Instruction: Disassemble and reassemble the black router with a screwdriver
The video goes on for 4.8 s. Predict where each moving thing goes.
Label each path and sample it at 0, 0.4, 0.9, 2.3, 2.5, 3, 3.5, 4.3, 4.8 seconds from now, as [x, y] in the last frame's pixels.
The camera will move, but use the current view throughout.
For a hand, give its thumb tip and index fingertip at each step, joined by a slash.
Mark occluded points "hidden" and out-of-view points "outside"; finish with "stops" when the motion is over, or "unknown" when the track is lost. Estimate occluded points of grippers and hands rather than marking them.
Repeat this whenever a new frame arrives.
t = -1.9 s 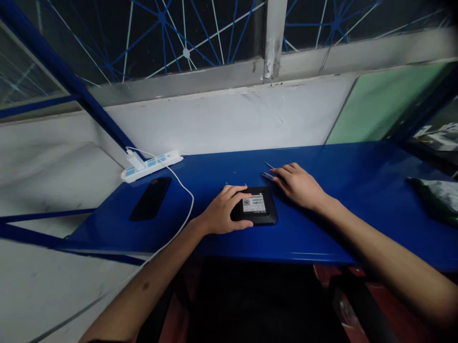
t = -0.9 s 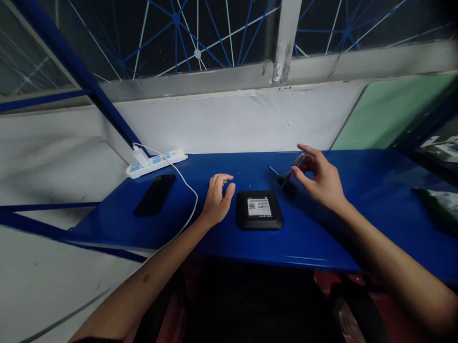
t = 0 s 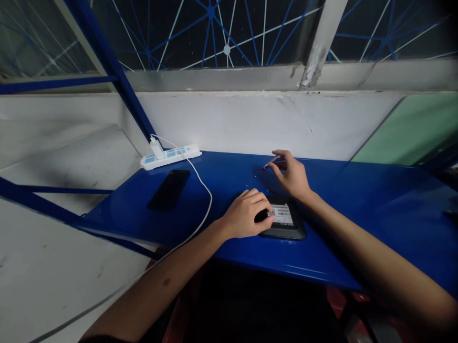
screwdriver with clear purple and red handle: [270, 164] [279, 164] [313, 181] [315, 178] [301, 173] [286, 175] [297, 174] [315, 197] [315, 198]
left hand: [274, 217]/[270, 214] [274, 217]/[270, 215] [270, 211]/[267, 212] [269, 203]/[265, 209] stops
right hand: [272, 164]/[272, 153] [285, 162]/[288, 150] [323, 174]/[327, 163] [320, 173]/[327, 160] [306, 169]/[310, 156] [290, 171]/[292, 159] [303, 168]/[306, 156] [322, 187]/[318, 172] [322, 188]/[317, 172]

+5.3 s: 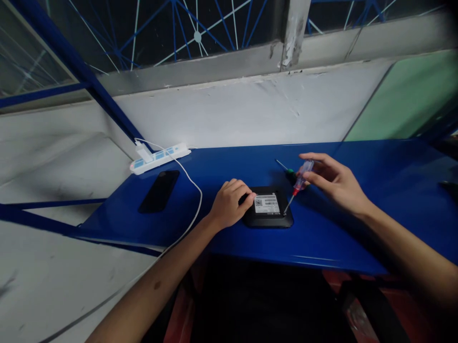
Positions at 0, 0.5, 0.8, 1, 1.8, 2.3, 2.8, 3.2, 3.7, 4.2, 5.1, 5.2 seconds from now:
screwdriver with clear purple and red handle: [298, 186] [297, 187] [299, 186] [298, 180] [246, 164] [259, 162] [272, 186] [273, 186] [273, 187] [288, 174] stops
left hand: [253, 193]/[251, 199] [254, 193]/[250, 199] [254, 195]/[250, 200] [253, 204]/[251, 202] [260, 230]/[251, 208] [260, 230]/[249, 211] [259, 228]/[248, 215] [259, 228]/[248, 215] [259, 228]/[252, 213] [258, 227]/[250, 215] [257, 227]/[250, 205] [257, 227]/[250, 202]
right hand: [303, 175]/[300, 159] [301, 178]/[297, 161] [304, 177]/[301, 160] [306, 170]/[306, 153] [249, 159]/[251, 147] [264, 158]/[268, 145] [282, 176]/[283, 164] [280, 178]/[280, 166] [279, 180]/[279, 168] [292, 167]/[299, 150] [299, 163]/[298, 144] [301, 162]/[299, 144]

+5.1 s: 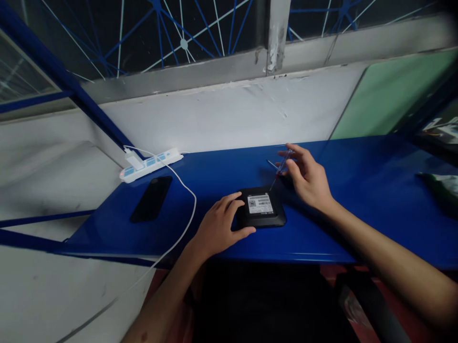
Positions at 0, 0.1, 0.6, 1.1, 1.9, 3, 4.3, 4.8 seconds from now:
screwdriver with clear purple and red handle: [280, 171] [280, 172] [281, 171] [282, 171] [281, 172] [281, 171] [281, 186] [280, 185]
right hand: [288, 163]/[286, 145] [289, 161]/[287, 145] [292, 159]/[286, 145] [293, 159]/[289, 141] [290, 161]/[287, 143] [282, 165]/[285, 146] [287, 167]/[280, 164] [286, 168]/[275, 156]

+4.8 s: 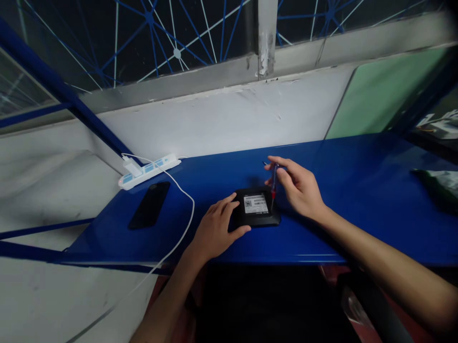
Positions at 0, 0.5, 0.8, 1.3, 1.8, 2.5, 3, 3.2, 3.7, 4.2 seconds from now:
screwdriver with clear purple and red handle: [274, 188] [273, 189] [274, 189] [274, 190] [273, 189] [261, 183] [246, 186] [245, 188] [249, 188] [251, 187]
right hand: [279, 170]/[268, 159] [274, 172]/[268, 158] [278, 171]/[267, 161] [273, 173]/[268, 164] [278, 170]/[266, 160] [262, 169]/[261, 151] [246, 179]/[245, 161] [251, 178]/[245, 161] [255, 175]/[249, 159] [250, 177]/[250, 160]

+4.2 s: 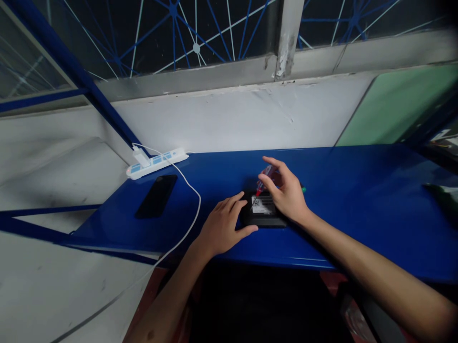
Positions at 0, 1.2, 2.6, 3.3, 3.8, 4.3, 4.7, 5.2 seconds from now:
screwdriver with clear purple and red handle: [261, 187] [260, 187] [284, 170] stops
right hand: [262, 177]/[262, 159] [265, 176]/[263, 157] [283, 160]/[287, 147] [286, 155]/[288, 151] [287, 154]/[291, 151] [290, 154]/[289, 149] [289, 153]/[288, 150] [294, 152]/[288, 149]

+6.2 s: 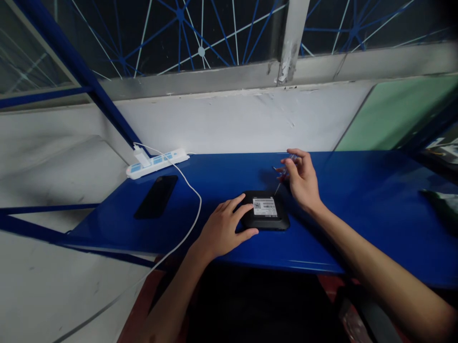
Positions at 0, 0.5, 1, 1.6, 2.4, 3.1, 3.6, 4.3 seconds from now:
screwdriver with clear purple and red handle: [284, 174] [287, 187] [289, 191] [290, 194] [292, 193] [290, 192] stops
right hand: [287, 161]/[288, 152] [290, 172]/[294, 157] [291, 182]/[293, 166] [292, 180]/[293, 172] [301, 173]/[292, 168] [290, 178]/[288, 169] stops

